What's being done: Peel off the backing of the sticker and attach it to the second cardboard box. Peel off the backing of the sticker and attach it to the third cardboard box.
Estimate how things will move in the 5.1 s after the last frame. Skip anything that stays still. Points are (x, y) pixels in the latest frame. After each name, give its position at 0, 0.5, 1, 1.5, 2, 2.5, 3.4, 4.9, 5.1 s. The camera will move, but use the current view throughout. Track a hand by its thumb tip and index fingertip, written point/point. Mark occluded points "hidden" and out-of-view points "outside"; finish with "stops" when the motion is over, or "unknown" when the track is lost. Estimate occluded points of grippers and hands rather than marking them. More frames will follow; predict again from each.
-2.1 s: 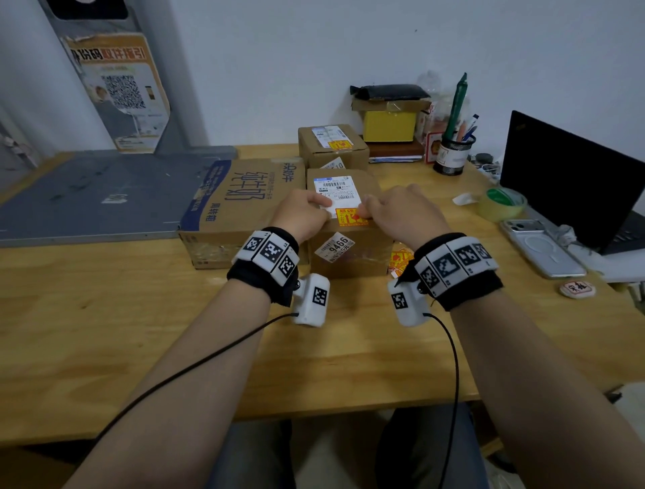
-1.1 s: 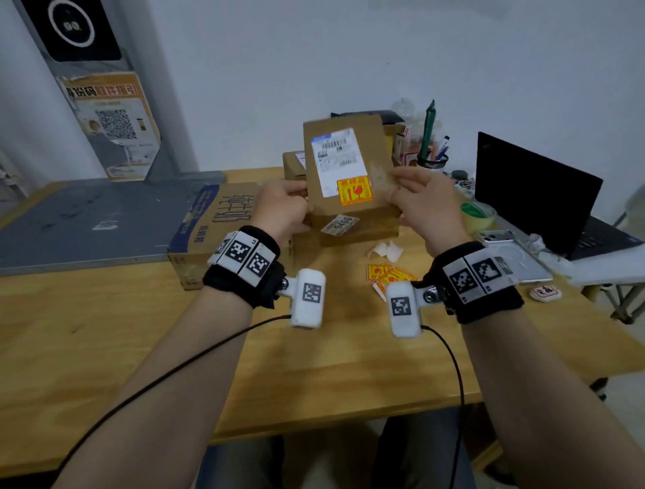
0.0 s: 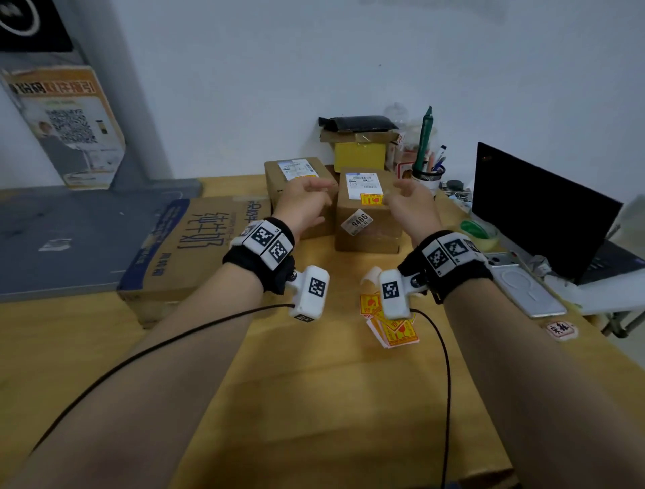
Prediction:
large cardboard milk carton with blue print: (192, 252) (219, 253) (229, 264) (283, 264) (299, 271) stops
yellow and red fragile sticker: hidden hidden hidden hidden (394, 328) (392, 322) (309, 217) (308, 181) (309, 182)
left hand: (325, 202)/(333, 184) (192, 257)/(166, 233) (200, 316)/(156, 259) (237, 303)/(221, 261) (290, 253)/(286, 238) (317, 267)/(306, 251) (291, 210)/(295, 215) (301, 180)/(311, 169) (303, 182)/(310, 168)
right hand: (386, 195)/(393, 182) (259, 254)/(268, 248) (281, 298)/(273, 293) (339, 292)/(333, 294) (382, 310)/(399, 313) (386, 326)/(403, 319) (320, 219)/(319, 231) (308, 173)/(310, 180) (310, 175)/(310, 180)

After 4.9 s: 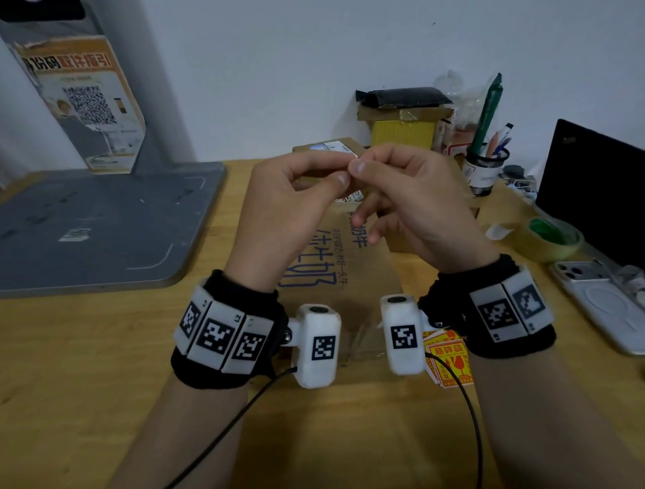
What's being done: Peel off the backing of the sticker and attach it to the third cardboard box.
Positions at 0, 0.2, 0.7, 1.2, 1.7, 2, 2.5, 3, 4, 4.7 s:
yellow and red fragile sticker: (352, 177) (353, 178) (354, 175) (353, 178) (343, 170) (333, 174) (334, 180) (346, 190) (315, 200) (332, 261)
white sticker backing paper: hidden hidden hidden hidden (355, 169) (360, 181) (385, 236) (408, 285) (408, 285) hidden
left hand: (342, 176)/(355, 161) (345, 178)/(354, 160) (345, 174)/(355, 154) (343, 166)/(357, 167) (319, 162)/(331, 179) (306, 164)/(319, 183) (296, 168)/(310, 179) (310, 179)/(321, 191) (288, 192)/(295, 209) (319, 253)/(322, 260)
right hand: (352, 166)/(354, 175) (353, 168)/(353, 175) (360, 166)/(353, 173) (355, 176)/(355, 183) (367, 181)/(367, 187) (380, 191)/(379, 201) (414, 188)/(412, 199) (391, 186)/(402, 195) (340, 220)/(351, 226) (357, 252)/(357, 249)

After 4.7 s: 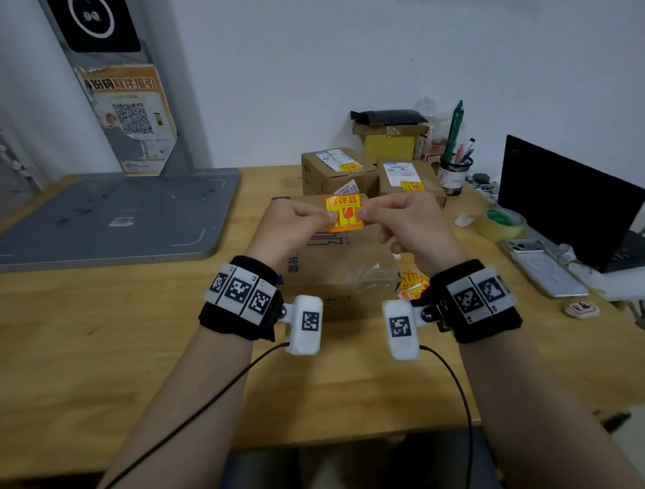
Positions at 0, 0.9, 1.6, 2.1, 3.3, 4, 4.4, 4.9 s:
yellow and red fragile sticker: (345, 213) (336, 258) (336, 258) (336, 259) (330, 263) (334, 267) stops
left hand: (336, 210)/(337, 215) (332, 259)/(323, 262) (335, 264)/(324, 267) (337, 266)/(323, 265) (309, 263)/(316, 260) (310, 262)/(317, 258) (315, 262)/(329, 258) (312, 273)/(330, 278)
right hand: (360, 209)/(360, 208) (341, 263)/(348, 241) (340, 272)/(349, 246) (352, 234)/(352, 242) (330, 257)/(329, 274) (342, 250)/(357, 274) (346, 248)/(358, 263) (353, 254)/(358, 282)

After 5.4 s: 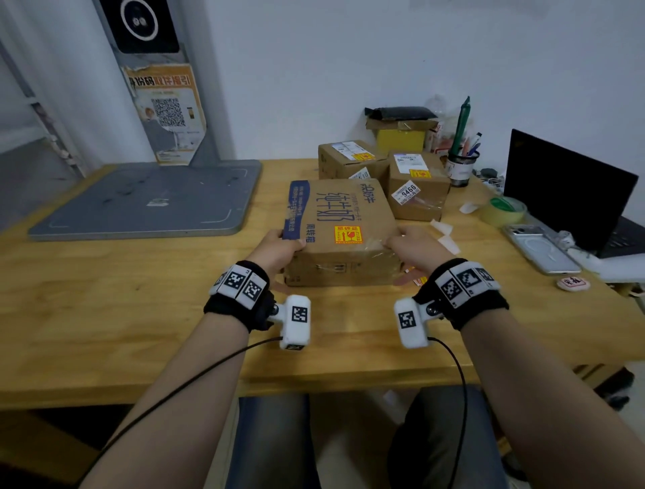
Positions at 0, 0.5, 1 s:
large cardboard milk carton with blue print: (340, 230) (296, 162) (290, 204)
yellow and red fragile sticker: (348, 235) (310, 198) (294, 205)
left hand: (308, 239)/(298, 234) (262, 211)/(248, 198) (253, 208)/(264, 202)
right hand: (384, 241)/(381, 241) (348, 198)/(357, 179) (324, 212)/(333, 204)

